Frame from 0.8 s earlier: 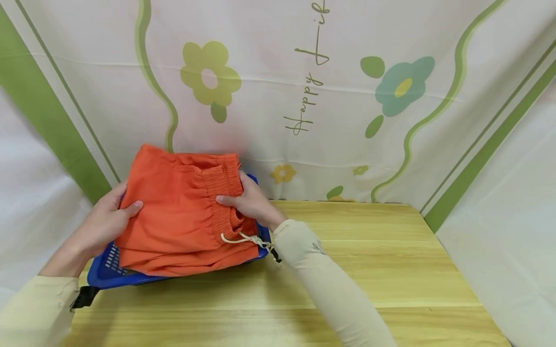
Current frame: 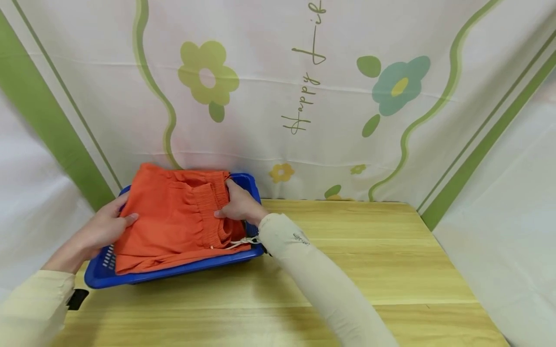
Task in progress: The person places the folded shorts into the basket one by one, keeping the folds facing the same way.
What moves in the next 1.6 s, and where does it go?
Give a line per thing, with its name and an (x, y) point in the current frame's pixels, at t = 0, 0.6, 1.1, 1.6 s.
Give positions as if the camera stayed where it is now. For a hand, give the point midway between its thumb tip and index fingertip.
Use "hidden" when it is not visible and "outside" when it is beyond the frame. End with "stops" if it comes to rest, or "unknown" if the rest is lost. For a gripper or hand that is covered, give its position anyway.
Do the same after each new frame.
left hand: (134, 199) (126, 212) (130, 215) (158, 219)
right hand: (215, 196) (213, 203) (213, 225) (228, 238)

